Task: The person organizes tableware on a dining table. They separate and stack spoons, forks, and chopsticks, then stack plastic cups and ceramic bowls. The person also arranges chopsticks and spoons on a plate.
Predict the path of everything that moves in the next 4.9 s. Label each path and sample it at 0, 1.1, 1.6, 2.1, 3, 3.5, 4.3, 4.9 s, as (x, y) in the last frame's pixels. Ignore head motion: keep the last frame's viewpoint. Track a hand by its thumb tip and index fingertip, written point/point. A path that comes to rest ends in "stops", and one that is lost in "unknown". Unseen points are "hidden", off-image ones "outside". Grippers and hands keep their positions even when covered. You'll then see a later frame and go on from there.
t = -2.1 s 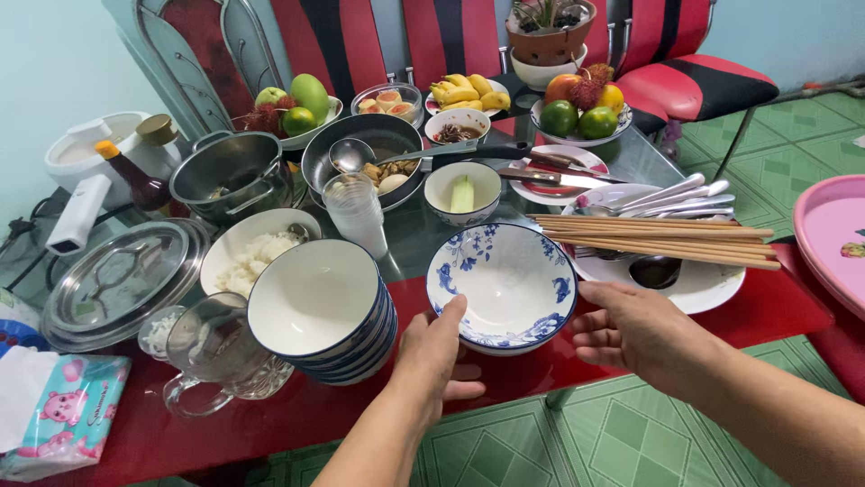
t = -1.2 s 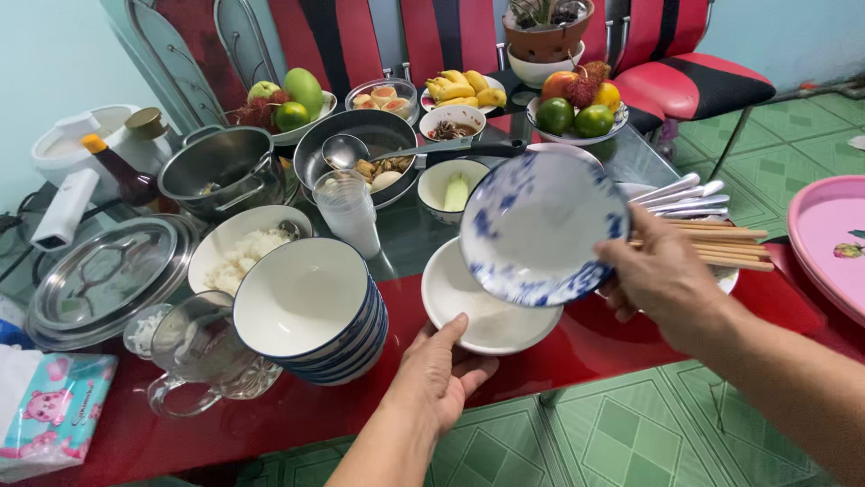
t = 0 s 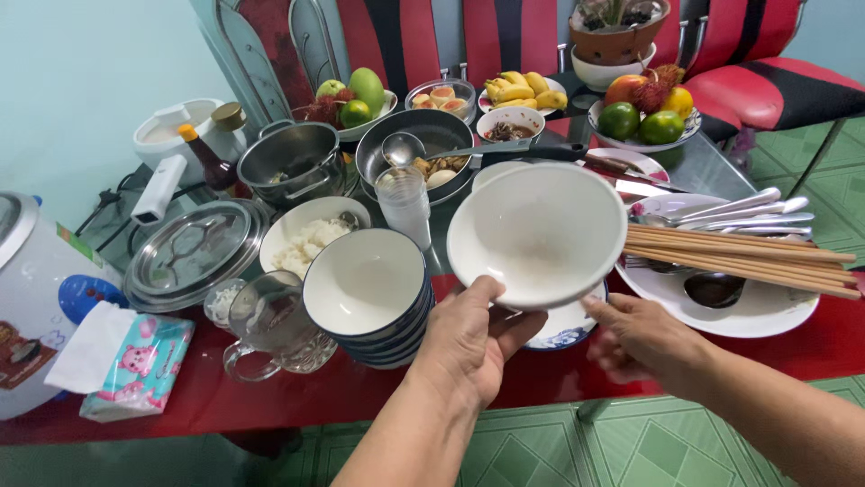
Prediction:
large blue floral bowl: (561, 325) (536, 349) stops
large plain white bowl: (537, 234) (535, 283) (535, 330) stops
small blue-rimmed bowl: (365, 283) (365, 283) (365, 283) (369, 279) (514, 229) (518, 267) (434, 270) (434, 270)
small blue-rimmed bowl: (376, 338) (376, 338) (376, 338) (376, 338) (376, 338) (376, 338) (376, 338) (369, 290)
left hand: (501, 282)/(507, 283) (495, 308)/(477, 287) (451, 252)/(439, 241) (330, 290)/(314, 286) (491, 258)/(473, 220) (526, 331)/(508, 328) (374, 224)/(378, 210) (324, 303)/(332, 294)
right hand: (590, 300)/(593, 328) (585, 273)/(579, 263) (536, 224)/(534, 223) (405, 265)/(423, 257) (582, 241)/(574, 229) (577, 278)/(580, 268) (468, 224)/(478, 231) (412, 274)/(413, 259)

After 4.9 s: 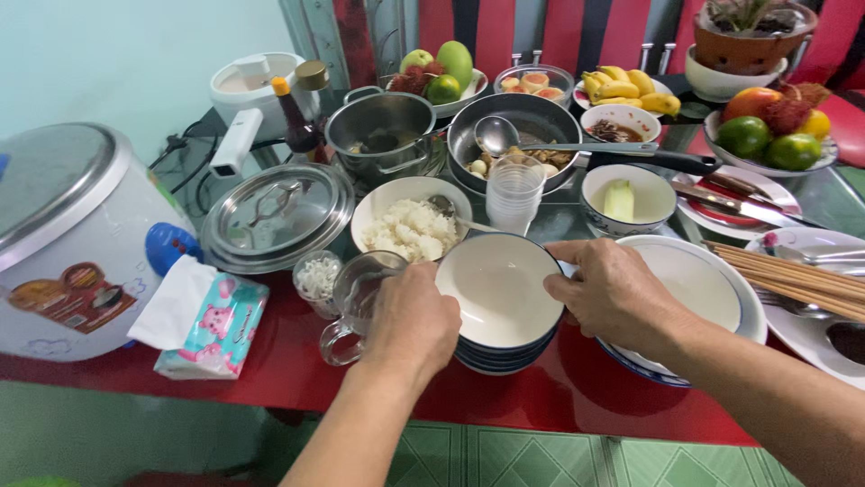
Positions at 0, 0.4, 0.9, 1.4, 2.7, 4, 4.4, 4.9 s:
small blue-rimmed bowl: (499, 289) (612, 235) (681, 292) (665, 293) (680, 334) stops
small blue-rimmed bowl: (499, 352) (499, 352) (499, 352) (499, 352) (596, 231) (688, 327) stops
small blue-rimmed bowl: (497, 363) (497, 363) (497, 363) (497, 363) (497, 363) (497, 363) (490, 309) (538, 250)
left hand: (440, 294)/(440, 284) (542, 230)/(546, 221) (622, 289)/(614, 279) (610, 264)/(592, 266) (518, 229)/(514, 227) (464, 277)/(457, 283) (445, 330)/(444, 324) (476, 262)/(469, 264)
right hand: (540, 277)/(533, 259) (662, 231)/(645, 210) (721, 287)/(705, 269) (697, 261)/(697, 242) (639, 231)/(620, 222) (582, 296)/(574, 275) (532, 310)/(535, 265) (596, 272)/(588, 232)

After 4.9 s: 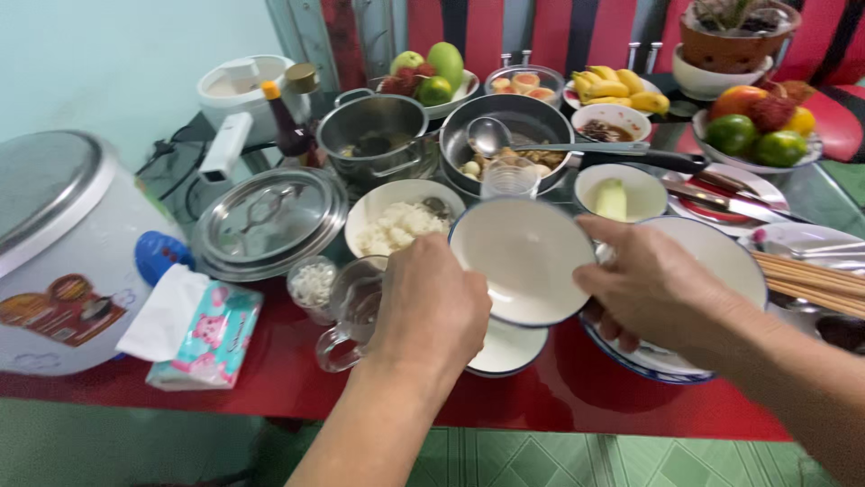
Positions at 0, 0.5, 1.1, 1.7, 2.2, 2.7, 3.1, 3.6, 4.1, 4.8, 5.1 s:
large blue floral bowl: (651, 373) (651, 373) (651, 373) (651, 373) (651, 373) (651, 373) (651, 373) (651, 373) (651, 373) (645, 389) (553, 418)
large plain white bowl: (655, 358) (655, 358) (655, 358) (655, 358) (655, 358) (655, 358) (655, 358) (655, 358) (655, 358) (653, 374) (557, 404)
small blue-rimmed bowl: (659, 348) (659, 348) (659, 348) (659, 348) (659, 348) (659, 348) (659, 348) (659, 348) (659, 348) (636, 360) (548, 391)
small blue-rimmed bowl: (664, 335) (664, 335) (664, 335) (664, 335) (664, 335) (664, 335) (664, 335) (664, 335) (664, 335) (643, 351) (553, 382)
small blue-rimmed bowl: (696, 271) (696, 271) (696, 271) (696, 271) (696, 271) (696, 271) (696, 271) (696, 271) (696, 271) (689, 338) (571, 375)
small blue-rimmed bowl: (522, 261) (707, 241) (710, 266) (706, 300) (706, 300) (706, 300) (706, 300) (706, 300) (706, 300) (681, 331) (571, 369)
small blue-rimmed bowl: (507, 346) (507, 346) (507, 346) (489, 325) (478, 332) (623, 194) (696, 240) (676, 257) (659, 265) (661, 274) (565, 303)
left hand: (462, 273)/(455, 276) (604, 257)/(593, 258) (624, 266)/(599, 270) (456, 345)/(452, 389) (439, 352)/(435, 354) (573, 219)/(556, 191) (663, 257)/(643, 227) (652, 274)/(636, 257) (596, 253)/(518, 261) (587, 261)/(543, 290) (474, 293)/(493, 308)
right hand: (579, 278)/(571, 238) (718, 266)/(702, 237) (723, 287)/(713, 261) (532, 339)/(537, 349) (521, 341)/(515, 349) (697, 230)/(675, 237) (761, 276)/(741, 288) (743, 285)/(732, 301) (789, 261)/(746, 287) (695, 250)/(642, 272) (614, 263)/(567, 290)

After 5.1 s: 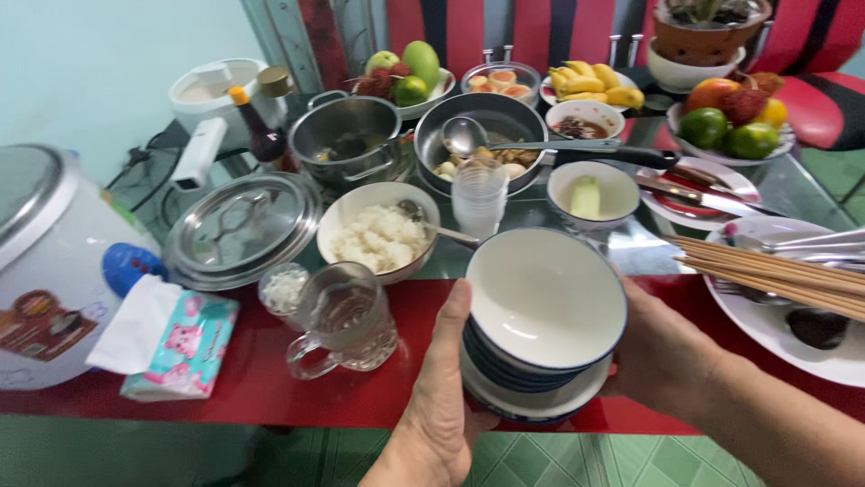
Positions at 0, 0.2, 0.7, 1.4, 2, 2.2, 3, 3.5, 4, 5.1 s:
large blue floral bowl: (530, 413) (489, 409) (473, 377) (507, 356) stops
large plain white bowl: (532, 399) (491, 393) (476, 363) (496, 343) stops
small blue-rimmed bowl: (527, 386) (487, 381) (471, 349) (491, 334) stops
small blue-rimmed bowl: (531, 377) (488, 373) (473, 340) (484, 323) stops
small blue-rimmed bowl: (535, 371) (490, 366) (474, 332) (481, 311) stops
small blue-rimmed bowl: (539, 364) (488, 360) (471, 325) (478, 297) stops
small blue-rimmed bowl: (545, 298) (495, 293) (483, 264) (475, 261) stops
large white floral plate: (797, 300) (797, 300) (797, 300) (797, 300) (797, 300) (794, 322) (767, 329) (708, 312) stops
bunch of wooden chopsticks: (777, 273) (777, 273) (777, 273) (777, 273) (777, 273) (777, 273) outside outside outside (846, 330)
bunch of metal spoons and forks: (797, 246) (797, 246) (797, 246) (797, 246) (797, 246) (797, 246) (797, 246) (797, 246) (829, 295) (839, 315)
dark metal ladle spoon: (816, 326) (816, 326) (816, 326) (816, 326) (816, 326) (816, 326) (807, 354) (734, 344) (734, 344) hidden
left hand: (450, 289)/(478, 303) (402, 294)/(448, 301) (383, 257)/(443, 266) (515, 383)/(525, 395) (648, 357)/(609, 346) (669, 347)/(651, 338) (672, 351)/(664, 329) (645, 336)/(630, 336) (731, 305)/(717, 314) (713, 306)/(699, 313)
right hand: (597, 257)/(553, 284) (559, 247)/(522, 286) (555, 240)/(520, 265) (703, 325)/(631, 327) (776, 348)/(746, 347) (796, 334)/(768, 334) (803, 394)/(759, 285) (753, 336)/(741, 281) (764, 315)/(750, 306) (764, 319)/(718, 317)

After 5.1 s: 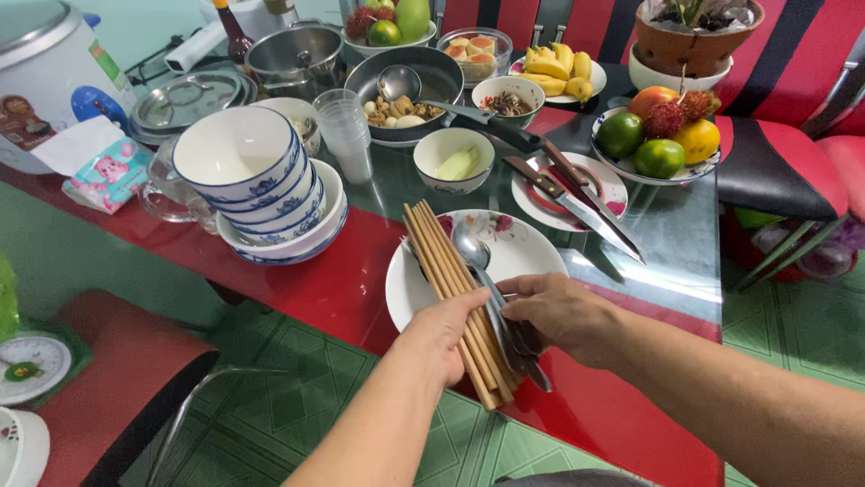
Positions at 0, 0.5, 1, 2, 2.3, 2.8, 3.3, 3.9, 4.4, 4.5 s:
bunch of wooden chopsticks: (457, 300) (434, 305) (435, 302) (430, 294) (437, 298) stops
bunch of metal spoons and forks: (496, 300) (466, 309) (476, 319) (483, 324) stops
single wooden chopstick: hidden hidden hidden hidden hidden (398, 261) (522, 280) stops
left hand: (485, 288)/(491, 298) (478, 281)/(485, 295) (475, 290)/(471, 300) (429, 294)/(414, 275) (422, 298)/(396, 272) (417, 291)/(398, 263) (538, 281)/(502, 243) (556, 319)/(541, 277) (424, 258)/(423, 249) (413, 273)/(407, 268)
right hand: (504, 309)/(487, 300) (481, 310)/(470, 306) (483, 323)/(478, 319) (491, 312)/(489, 317) (493, 308)/(491, 313) (498, 302)/(496, 306) (524, 274)/(515, 274) (528, 283)/(524, 284) (528, 257)/(525, 261) (506, 259)/(502, 262)

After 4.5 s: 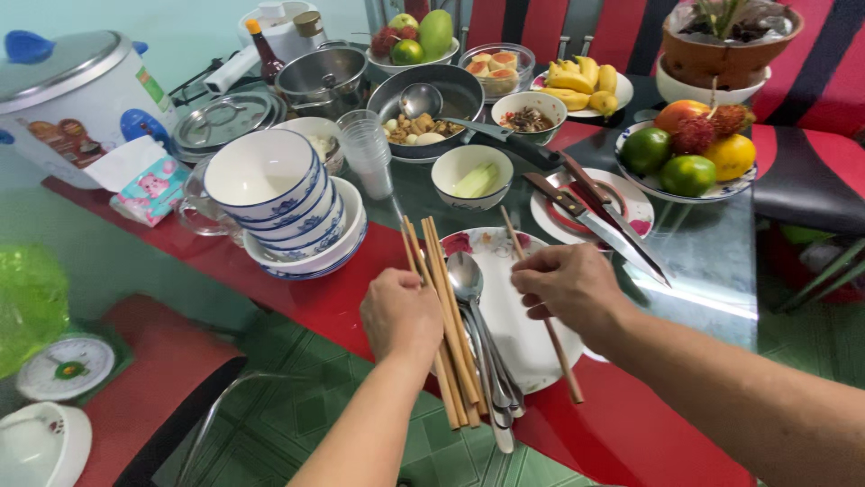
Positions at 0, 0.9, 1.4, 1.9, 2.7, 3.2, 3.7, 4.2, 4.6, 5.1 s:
single wooden chopstick: hidden (457, 313) (463, 297) (557, 294) (546, 300) stops
single wooden chopstick: hidden (424, 324) (392, 346) (375, 369) (521, 305) (542, 302) stops
single wooden chopstick: hidden hidden hidden hidden hidden (576, 292) (551, 302) stops
single wooden chopstick: hidden hidden hidden hidden hidden hidden hidden hidden (459, 318) (466, 295)
left hand: (426, 287)/(420, 283) (442, 302)/(434, 306) (419, 297)/(411, 301) (381, 336)/(379, 326) (510, 250)/(511, 251) (517, 284)/(514, 281) (542, 310)/(559, 310) (415, 307)/(422, 312) (421, 316)/(430, 315) (459, 273)/(461, 275)
right hand: (519, 276)/(516, 278) (441, 324)/(452, 317) (464, 319)/(465, 302) (560, 316)/(560, 305) (543, 284)/(538, 296) (570, 300)/(574, 302) (554, 306)/(554, 303) (497, 302)/(500, 305) (483, 324)/(479, 324) (467, 300)/(467, 306)

